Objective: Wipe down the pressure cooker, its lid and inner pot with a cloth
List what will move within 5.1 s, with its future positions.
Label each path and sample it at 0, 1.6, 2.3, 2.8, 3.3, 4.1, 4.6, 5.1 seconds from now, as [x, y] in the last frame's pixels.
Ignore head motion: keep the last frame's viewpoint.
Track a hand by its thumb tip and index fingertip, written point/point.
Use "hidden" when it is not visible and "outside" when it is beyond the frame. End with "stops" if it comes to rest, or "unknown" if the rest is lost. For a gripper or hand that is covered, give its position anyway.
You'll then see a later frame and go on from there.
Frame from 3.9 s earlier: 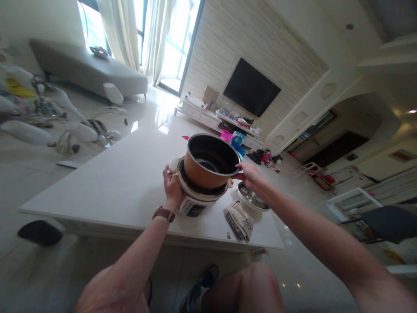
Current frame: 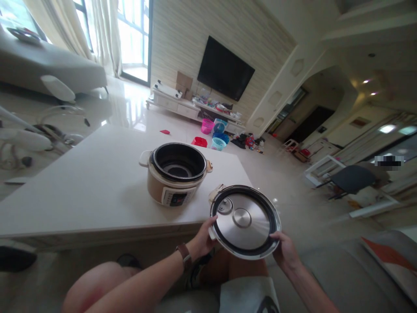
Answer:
cream and maroon pressure cooker lid: [244, 221] hidden [175, 157] [176, 161] stops
left hand: [218, 217]/[223, 221] [213, 207]/[224, 212] [207, 207]/[205, 205] [152, 169]/[147, 156] [152, 162]/[150, 155] stops

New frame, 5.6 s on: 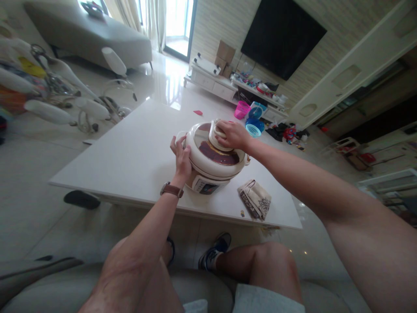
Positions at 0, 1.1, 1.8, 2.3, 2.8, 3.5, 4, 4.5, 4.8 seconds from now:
cream and maroon pressure cooker lid: [216, 149] [215, 149] [215, 148] [215, 148] [214, 148] [215, 148] [222, 146] [231, 144] [232, 142]
beige pressure cooker body: [210, 178] [210, 178] [210, 178] [210, 178] [210, 178] [210, 178] [218, 173] [225, 168] [226, 166]
left hand: [188, 145]/[187, 138] [184, 144]/[187, 139] [184, 144]/[187, 139] [184, 144]/[187, 140] [186, 145]/[185, 139] [181, 148]/[174, 141] [192, 142]/[185, 136] [208, 148]/[202, 136] [210, 149]/[209, 140]
right hand: [215, 138]/[215, 134] [213, 136]/[215, 131] [213, 136]/[215, 131] [213, 136]/[215, 131] [213, 135]/[215, 130] [213, 136]/[213, 130] [221, 133]/[222, 129] [232, 131]/[232, 127] [233, 130]/[233, 126]

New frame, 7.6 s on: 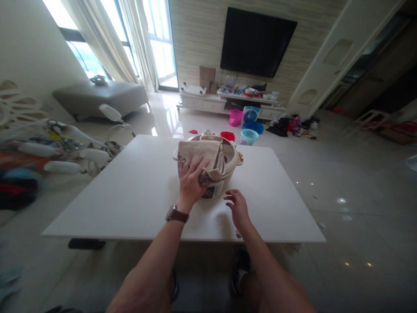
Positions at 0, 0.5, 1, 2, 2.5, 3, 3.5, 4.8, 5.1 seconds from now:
beige patterned cloth: [201, 162] [172, 166] [180, 184] [179, 179] [179, 179] [179, 179] [179, 179] [190, 145] [200, 158]
left hand: [209, 178]/[209, 163] [183, 169]/[179, 166] [190, 184]/[188, 182] [188, 179]/[187, 176] [188, 180]/[187, 177] [188, 180]/[186, 177] [189, 180]/[187, 178] [201, 152]/[198, 143] [210, 171]/[211, 158]
right hand: [229, 191]/[228, 194] [239, 192]/[236, 192] [226, 189]/[226, 181] [218, 187]/[225, 181] [219, 188]/[225, 182] [218, 187]/[225, 182] [218, 187]/[224, 183] [237, 191]/[235, 186] [240, 190]/[237, 184]

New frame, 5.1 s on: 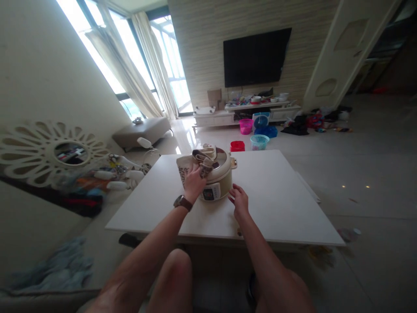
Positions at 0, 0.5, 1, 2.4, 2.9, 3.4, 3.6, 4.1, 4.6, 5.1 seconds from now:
beige patterned cloth: [194, 165] [189, 163] [192, 194] [186, 185] [187, 187] [189, 189] [186, 186] stops
left hand: [206, 175]/[207, 165] [200, 169]/[195, 161] [197, 194]/[197, 195] [192, 184]/[192, 182] unknown
right hand: [233, 190]/[233, 185] [239, 191]/[238, 186] [232, 190]/[232, 185] [216, 190]/[227, 186] [216, 190]/[224, 187] stops

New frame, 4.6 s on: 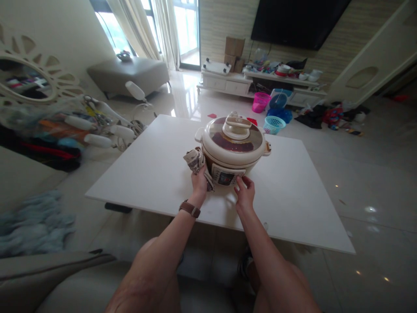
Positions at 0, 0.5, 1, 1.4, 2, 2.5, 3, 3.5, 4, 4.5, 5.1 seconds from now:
beige patterned cloth: [197, 164] [197, 165] [206, 176] [203, 172] [228, 162] [198, 162] [202, 173] [203, 173] [203, 174] [204, 173] [204, 160]
left hand: [205, 164]/[204, 162] [206, 164]/[205, 162] [219, 179]/[218, 182] [213, 173]/[212, 172] [235, 182]/[240, 165] [208, 164]/[207, 162] [209, 171]/[207, 170] [210, 170]/[208, 170] [210, 171]/[209, 170] [210, 171]/[208, 170] [215, 173]/[212, 170]
right hand: [238, 176]/[243, 178] [238, 176]/[242, 176] [243, 176]/[246, 177] [248, 178]/[252, 176] [257, 181]/[258, 176] [247, 178]/[247, 184] [236, 172]/[239, 184] [234, 176]/[237, 186] [236, 175]/[239, 185] [236, 172]/[238, 183] [248, 177]/[247, 188]

